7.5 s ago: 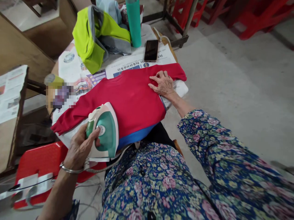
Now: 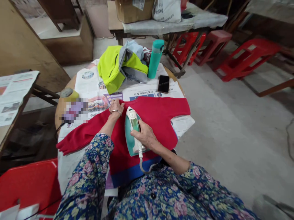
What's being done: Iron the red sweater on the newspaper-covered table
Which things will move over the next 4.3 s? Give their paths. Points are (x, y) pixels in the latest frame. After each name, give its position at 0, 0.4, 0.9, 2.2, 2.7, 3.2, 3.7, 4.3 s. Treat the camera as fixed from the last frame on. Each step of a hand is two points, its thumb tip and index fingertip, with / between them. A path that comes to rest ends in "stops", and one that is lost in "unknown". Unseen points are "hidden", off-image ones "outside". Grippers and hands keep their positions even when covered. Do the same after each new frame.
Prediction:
white and teal electric iron: (134, 131) (135, 133) (159, 133) (155, 149) (133, 134) (118, 154) (162, 149) (165, 120)
left hand: (122, 104)/(121, 101) (121, 100)/(120, 99) (129, 107)/(126, 99) (127, 155)/(131, 151) (119, 156)/(125, 152) (108, 159)/(111, 158) (112, 155)/(115, 149) (150, 139)/(152, 130)
right hand: (130, 131)/(136, 129) (131, 133)/(136, 131) (159, 134)/(162, 132) (149, 150)/(153, 147) (125, 130)/(130, 130) (110, 156)/(116, 151) (162, 149)/(162, 146) (161, 115)/(167, 117)

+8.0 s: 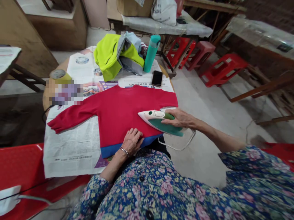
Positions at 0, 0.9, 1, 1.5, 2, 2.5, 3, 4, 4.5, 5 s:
white and teal electric iron: (163, 122) (127, 106) (123, 113) (123, 132) (116, 119) (110, 107) (125, 126) (161, 110) (156, 100) (179, 103)
left hand: (142, 137)/(141, 136) (119, 137)/(119, 141) (117, 138)/(118, 140) (117, 140)/(107, 133) (120, 136)/(119, 127) (120, 135)/(119, 127) (119, 134)/(107, 124) (138, 122)/(137, 114) stops
right hand: (160, 122)/(164, 120) (117, 100)/(126, 104) (114, 108)/(123, 110) (121, 132)/(128, 128) unknown

